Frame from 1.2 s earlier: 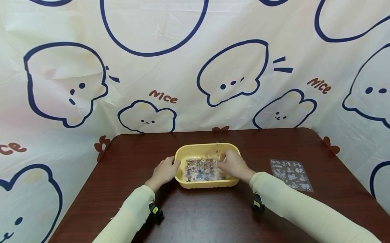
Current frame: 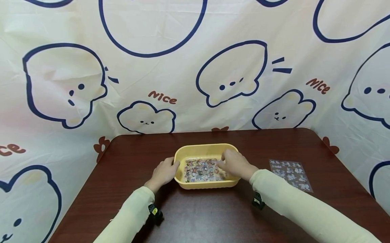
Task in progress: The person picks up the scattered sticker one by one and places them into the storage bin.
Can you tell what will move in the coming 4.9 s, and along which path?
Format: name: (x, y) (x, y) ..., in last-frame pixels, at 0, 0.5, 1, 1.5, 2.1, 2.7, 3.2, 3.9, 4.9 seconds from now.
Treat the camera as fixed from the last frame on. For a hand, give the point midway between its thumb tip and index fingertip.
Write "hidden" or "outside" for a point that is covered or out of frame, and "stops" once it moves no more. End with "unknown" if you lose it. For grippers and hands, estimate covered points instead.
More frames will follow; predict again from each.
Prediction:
right hand: (217, 165) (214, 160) (219, 161) (228, 161) (242, 162) (255, 164) (265, 166) (273, 174) (276, 175)

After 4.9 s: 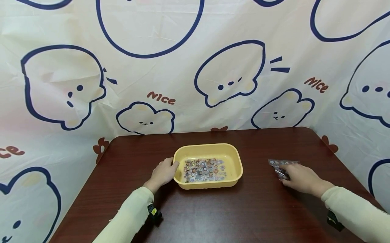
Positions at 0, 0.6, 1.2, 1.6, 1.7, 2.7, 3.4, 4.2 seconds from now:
clear sticker sheet: (287, 170) (286, 168) (283, 165) (280, 162) (280, 161) (276, 158) (269, 154) (257, 152)
right hand: (275, 174) (279, 171) (278, 165) (278, 160) (278, 158) (274, 152) (268, 148) (254, 146)

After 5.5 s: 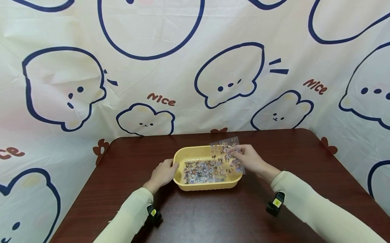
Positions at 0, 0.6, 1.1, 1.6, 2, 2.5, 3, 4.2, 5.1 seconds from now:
clear sticker sheet: (227, 157) (220, 160) (215, 164) (214, 165) (213, 166) (212, 167) (209, 169) (204, 171) (203, 171)
right hand: (225, 153) (217, 155) (213, 158) (212, 160) (212, 162) (214, 164) (213, 165) (212, 166) (210, 160)

